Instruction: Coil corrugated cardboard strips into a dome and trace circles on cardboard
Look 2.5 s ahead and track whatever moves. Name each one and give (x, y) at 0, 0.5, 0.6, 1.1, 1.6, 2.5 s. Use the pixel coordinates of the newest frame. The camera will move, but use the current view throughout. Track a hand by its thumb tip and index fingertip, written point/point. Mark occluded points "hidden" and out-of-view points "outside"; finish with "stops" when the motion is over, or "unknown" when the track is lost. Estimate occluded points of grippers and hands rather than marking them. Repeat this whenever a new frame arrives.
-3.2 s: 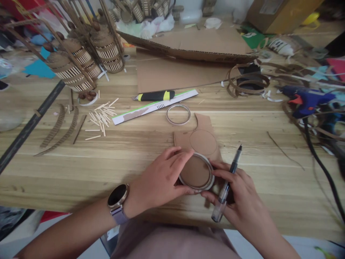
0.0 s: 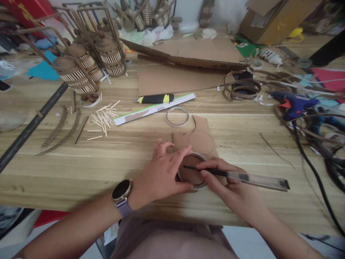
black pen with clear barrel: (233, 175) (245, 182) (229, 182) (225, 183) (232, 171) (228, 163)
right hand: (201, 171)/(196, 171) (212, 168)/(205, 166) (210, 172)/(204, 164) (211, 175)/(204, 163) (203, 168)/(201, 172) (205, 166)/(209, 178)

